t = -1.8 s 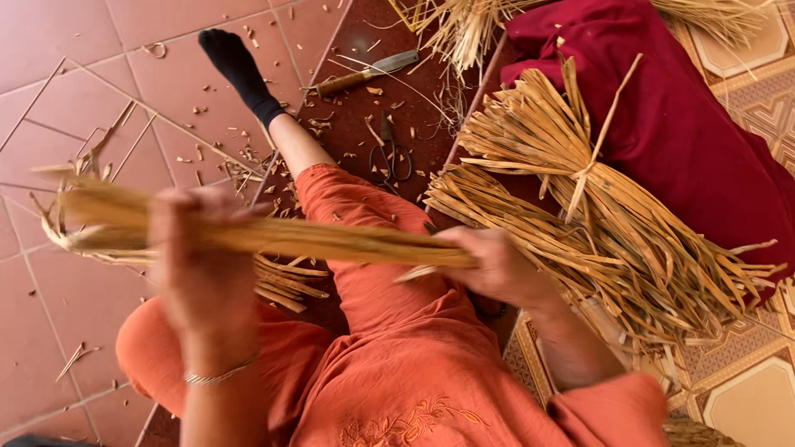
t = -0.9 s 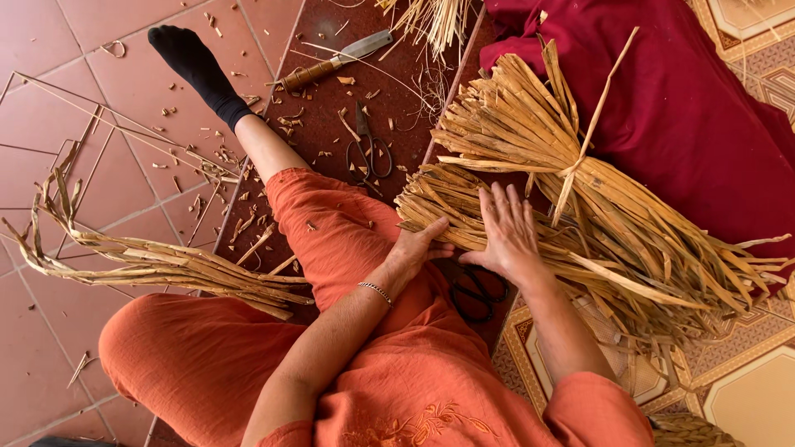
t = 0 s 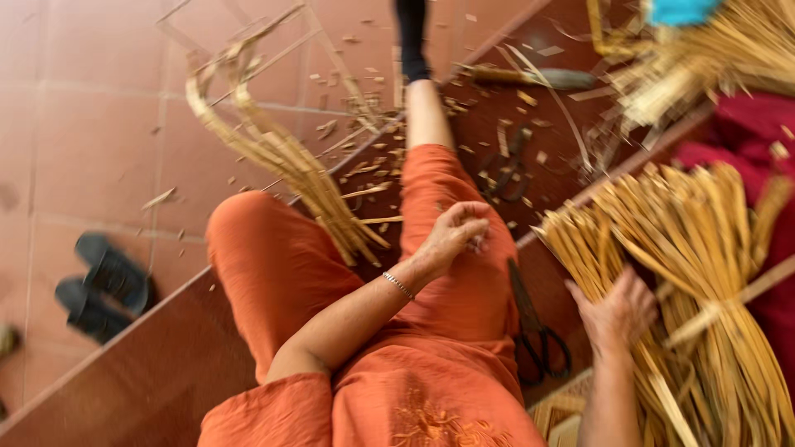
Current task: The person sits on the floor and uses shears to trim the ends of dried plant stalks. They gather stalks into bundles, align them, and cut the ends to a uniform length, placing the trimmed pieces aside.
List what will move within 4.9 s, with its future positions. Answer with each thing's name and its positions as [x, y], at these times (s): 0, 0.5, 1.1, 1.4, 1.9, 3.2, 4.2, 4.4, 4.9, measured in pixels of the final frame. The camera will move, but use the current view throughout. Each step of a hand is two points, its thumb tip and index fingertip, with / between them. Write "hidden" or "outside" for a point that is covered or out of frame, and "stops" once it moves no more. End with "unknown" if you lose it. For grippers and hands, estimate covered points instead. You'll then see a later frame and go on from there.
straight bundle of trimmed dried stalks: [615, 310] [579, 273] [673, 418] stops
bundle of dried stalks with ragged, curled ends: [283, 159] [284, 148] [292, 151] [290, 142] [227, 115] [404, 17] [319, 33] [318, 42] [307, 50]
left hand: [486, 220]/[488, 206] [311, 166]/[288, 164] [333, 154]/[284, 173] [323, 159]/[312, 162] [259, 112]/[254, 108] [371, 114]/outside [294, 48]/[330, 64] [316, 81]/[336, 85] [323, 84]/[326, 82]
right hand: [562, 280]/[633, 258] [550, 266]/[600, 238] [412, 246]/[413, 232] [406, 251]/[404, 238] [383, 260]/[380, 250] [349, 0]/outside outside outside [459, 1]/outside

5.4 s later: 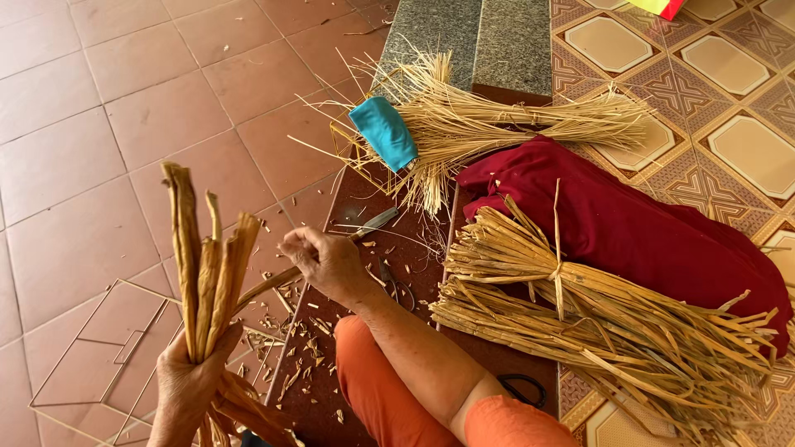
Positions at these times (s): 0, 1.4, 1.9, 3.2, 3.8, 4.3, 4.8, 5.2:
bundle of dried stalks with ragged, curled ends: [205, 317] [254, 275] [254, 295] [27, 441] outside [162, 313] [227, 270] [270, 263]
single brown dried stalk: [266, 287] [306, 257] [301, 281] [464, 186] hidden hidden hidden hidden
left hand: [236, 332]/[227, 320] [286, 291]/[283, 285] [296, 303]/[283, 289] outside outside [206, 304]/[212, 301] [243, 263]/[257, 265] [287, 270]/[298, 268]
right hand: [286, 247]/[289, 240] [326, 243]/[315, 261] [306, 256]/[306, 258] [491, 151]/[496, 169] [422, 162]/[422, 169] [241, 338]/[226, 315] [289, 241]/[280, 238] [300, 227]/[288, 227]

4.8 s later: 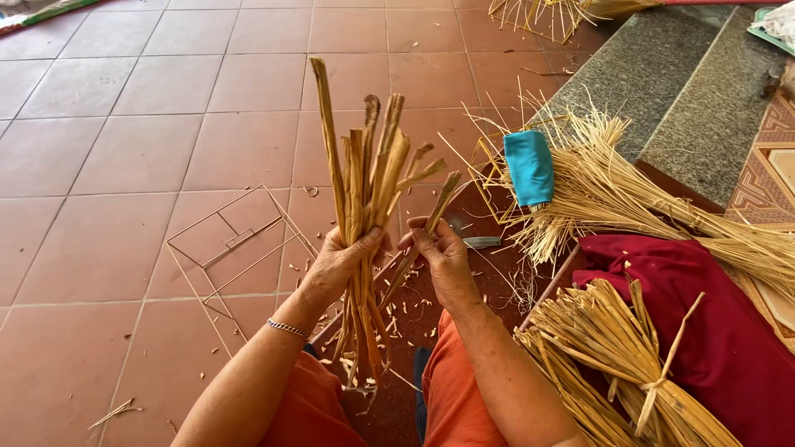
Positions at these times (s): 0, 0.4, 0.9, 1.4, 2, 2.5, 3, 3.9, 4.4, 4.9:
bundle of dried stalks with ragged, curled ends: [360, 230] [393, 241] [395, 249] [403, 252] [405, 254] [432, 241] [409, 254] [360, 274] [312, 264] [307, 275]
left hand: [377, 230]/[385, 237] [405, 254]/[412, 257] [413, 257]/[419, 253] [416, 247]/[428, 251] [419, 262]/[423, 272] [417, 254]/[423, 243] [410, 291]/[411, 254] [391, 289]/[396, 266] [338, 272]/[340, 264] [323, 256]/[327, 253]
right hand: [418, 232]/[411, 225] [432, 224]/[420, 219] [453, 219]/[440, 210] [456, 217]/[443, 204] [419, 233]/[428, 213] [440, 210]/[445, 197] [405, 227]/[406, 218] [390, 202]/[381, 175] [509, 303]/[497, 295] outside

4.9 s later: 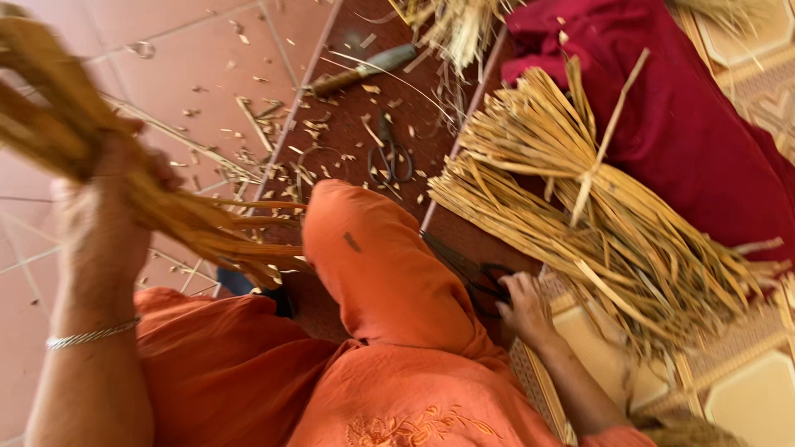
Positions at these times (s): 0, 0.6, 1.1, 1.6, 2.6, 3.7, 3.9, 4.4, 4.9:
bundle of dried stalks with ragged, curled ends: [112, 168] [128, 129] [84, 143] [111, 153] [152, 145] [176, 153] [176, 150] [152, 139] [176, 146]
large black-handled shears: [475, 277] [476, 242] [93, 209] [141, 127] [167, 120] [176, 120] [174, 114] [161, 155] [158, 123]
left hand: [115, 133]/[132, 125] [148, 96]/[157, 105] [62, 95]/[101, 105] [110, 103]/[135, 122] [161, 108]/[180, 125] [191, 113]/[192, 113] [187, 112]/[193, 113] [146, 92]/[138, 73] [191, 111]/[180, 86]
right hand: [500, 303]/[502, 278] [477, 249]/[486, 221] [307, 138]/[256, 120] [250, 99]/[221, 94] [265, 111]/[243, 123] [258, 118]/[241, 122] [265, 111]/[245, 124] [241, 145]/[248, 169] [237, 121]/[235, 123]

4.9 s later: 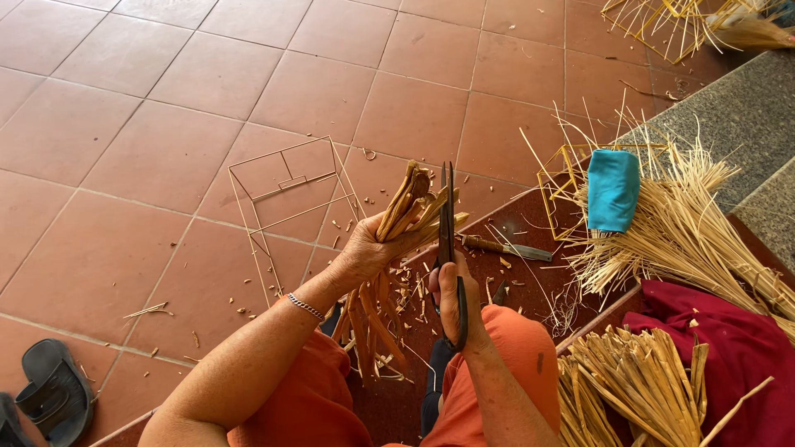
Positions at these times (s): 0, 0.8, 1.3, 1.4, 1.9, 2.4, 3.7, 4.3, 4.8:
bundle of dried stalks with ragged, curled ends: [391, 248] [381, 244] [380, 241] [381, 244] [391, 247] [396, 249] [417, 255] [407, 254] [385, 238]
large black-handled shears: [448, 258] [433, 264] [432, 262] [432, 263] [460, 258] [457, 252] [485, 243] [506, 240] [446, 247]
left hand: [419, 237]/[421, 219] [409, 226]/[413, 211] [411, 226]/[412, 214] [411, 228]/[412, 215] [416, 238]/[418, 229] [416, 248]/[416, 234] [436, 265]/[445, 228] [434, 257]/[436, 253] [412, 233]/[413, 230]
right hand: [450, 264]/[433, 257] [434, 279]/[423, 264] [428, 279]/[429, 259] [428, 275]/[426, 262] [469, 271]/[439, 255] [463, 262]/[450, 237] [440, 251]/[462, 229] [461, 250]/[478, 228] [447, 256]/[433, 237]

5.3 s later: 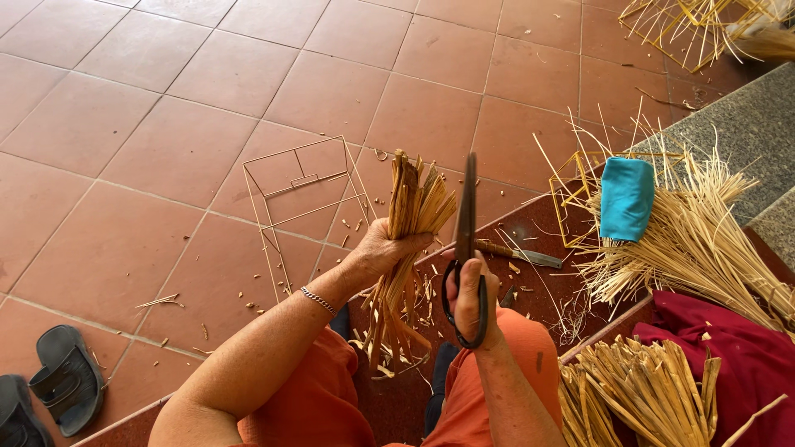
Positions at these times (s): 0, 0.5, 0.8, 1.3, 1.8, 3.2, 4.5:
large black-handled shears: [466, 255] [445, 250] [452, 247] [456, 250] [458, 250] [453, 252] [470, 250]
left hand: [428, 235]/[430, 242] [413, 218]/[405, 212] [412, 223]/[398, 213] [424, 234]/[426, 234] [426, 240]/[428, 243] [414, 225]/[413, 234] [424, 223]/[421, 226]
right hand: [475, 262]/[446, 258] [431, 271]/[447, 233] [436, 266]/[454, 234] [456, 261]/[441, 245] [463, 262]/[444, 264] [468, 265]/[439, 242] [450, 268]/[449, 244]

